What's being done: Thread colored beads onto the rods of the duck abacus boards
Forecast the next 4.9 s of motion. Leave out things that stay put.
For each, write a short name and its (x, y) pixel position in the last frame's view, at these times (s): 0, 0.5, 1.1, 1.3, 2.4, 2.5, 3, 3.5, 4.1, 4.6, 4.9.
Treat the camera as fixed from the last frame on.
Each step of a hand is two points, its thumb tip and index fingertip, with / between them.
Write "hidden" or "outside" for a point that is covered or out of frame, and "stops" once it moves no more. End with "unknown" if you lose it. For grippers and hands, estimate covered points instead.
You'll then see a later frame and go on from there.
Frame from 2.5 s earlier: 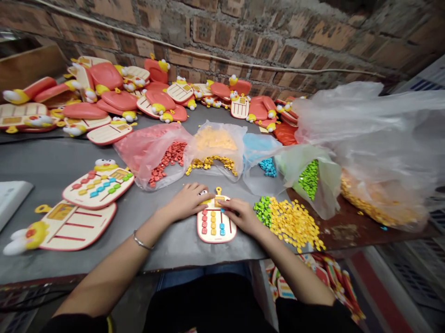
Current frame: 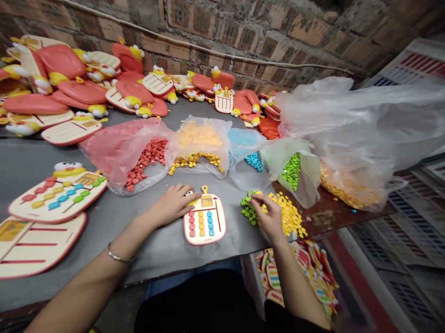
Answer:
green bead: hidden hidden (214, 198) (214, 198) (218, 232) stops
green bead: hidden hidden hidden hidden hidden (213, 198) (218, 225) stops
green bead: hidden hidden hidden hidden hidden hidden hidden hidden hidden (215, 206) (218, 217)
right hand: (250, 201)/(247, 198) (252, 199)/(247, 198) (216, 200)/(212, 203) (217, 201)/(212, 203) (224, 197)/(219, 199) (215, 198)/(212, 202) (231, 200)/(228, 202) (223, 197)/(222, 199) (233, 203)/(228, 204) (213, 206)/(214, 207) (238, 211)/(236, 214)

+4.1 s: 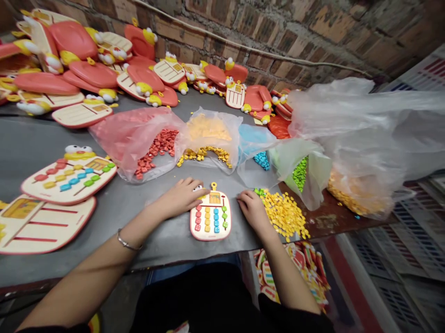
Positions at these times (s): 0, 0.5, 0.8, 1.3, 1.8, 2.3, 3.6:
green bead: hidden (223, 201) (225, 211) stops
small yellow plastic piece: hidden hidden hidden hidden (256, 203) (234, 215) hidden
left hand: (202, 199)/(210, 192) (202, 200)/(210, 192) (202, 200)/(210, 193) (202, 200)/(210, 193) (202, 199)/(210, 192) (203, 200)/(211, 193) (202, 239)/(204, 204)
right hand: (241, 199)/(236, 200) (221, 200)/(222, 202) (247, 208)/(244, 210) (270, 202)/(266, 201) (259, 208)/(255, 206) (237, 216)/(233, 219) (225, 195)/(225, 201)

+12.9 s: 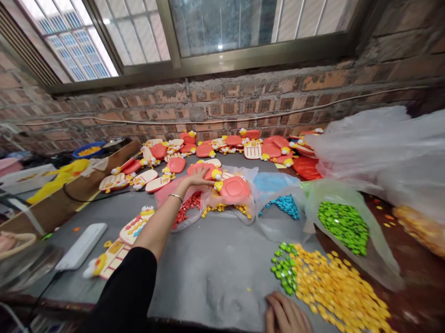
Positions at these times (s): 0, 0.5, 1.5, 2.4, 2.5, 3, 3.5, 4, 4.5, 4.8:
duck abacus board: hidden (198, 176) (213, 255) (221, 262) (221, 262) (220, 264) (223, 262) stops
red bead: hidden hidden hidden hidden hidden (214, 253) (214, 278) stops
red bead: hidden hidden hidden hidden hidden hidden hidden (200, 216) (220, 237) (234, 251)
left hand: (209, 174)/(207, 169) (195, 181)/(193, 167) (211, 276)/(210, 246) (214, 289)/(215, 242) (215, 289)/(214, 239) (216, 290)/(212, 237) (215, 289)/(215, 241) (215, 285)/(219, 247) (215, 288)/(217, 245) (216, 290)/(215, 238)
right hand: (273, 305)/(266, 298) (275, 310)/(267, 305) (185, 205)/(183, 209) (232, 237)/(231, 240) (232, 239)/(232, 243) (210, 253)/(215, 257) (196, 215)/(194, 213) (203, 215)/(200, 215) (232, 238)/(231, 242) (232, 250)/(232, 254)

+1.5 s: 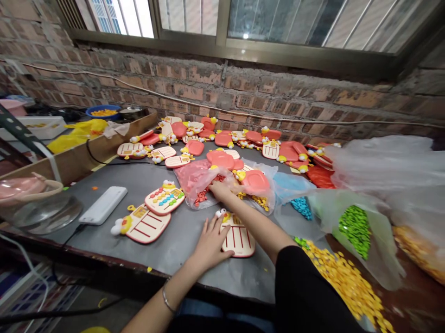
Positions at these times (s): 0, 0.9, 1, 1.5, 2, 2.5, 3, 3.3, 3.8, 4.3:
duck abacus board: (236, 236) (246, 243) stops
red bead: hidden hidden hidden (233, 234) (234, 255) stops
red bead: hidden hidden hidden hidden hidden (226, 199) (243, 221) (255, 236) (243, 234) (236, 232)
left hand: (232, 254)/(232, 227) (237, 265)/(239, 225) (237, 264)/(238, 222) (237, 266)/(235, 220) (236, 265)/(236, 224) (236, 262)/(240, 230) (236, 264)/(238, 228) (238, 266)/(238, 221) stops
right hand: (209, 186)/(206, 189) (254, 224)/(252, 226) (254, 225)/(252, 228) (232, 234)/(237, 238) (219, 198)/(217, 196) (229, 198)/(226, 198) (255, 225)/(253, 228) (255, 234)/(255, 238) (242, 233)/(240, 229) (235, 232)/(236, 228)

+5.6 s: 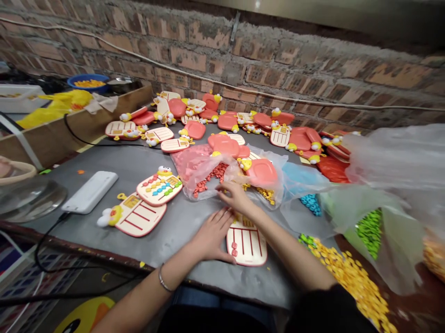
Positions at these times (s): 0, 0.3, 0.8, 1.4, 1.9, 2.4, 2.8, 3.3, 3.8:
red bead: hidden hidden (263, 224) (258, 223) (236, 231) (237, 241) stops
red bead: hidden hidden hidden hidden (283, 239) (269, 229) (259, 222) (255, 228) (235, 235)
right hand: (219, 193)/(215, 192) (206, 188)/(201, 185) (263, 217)/(261, 217) (258, 224)/(256, 226) (234, 230)/(231, 230) (282, 237)/(278, 240) (260, 221)/(255, 222) (253, 232)/(250, 223) (243, 220)/(238, 211)

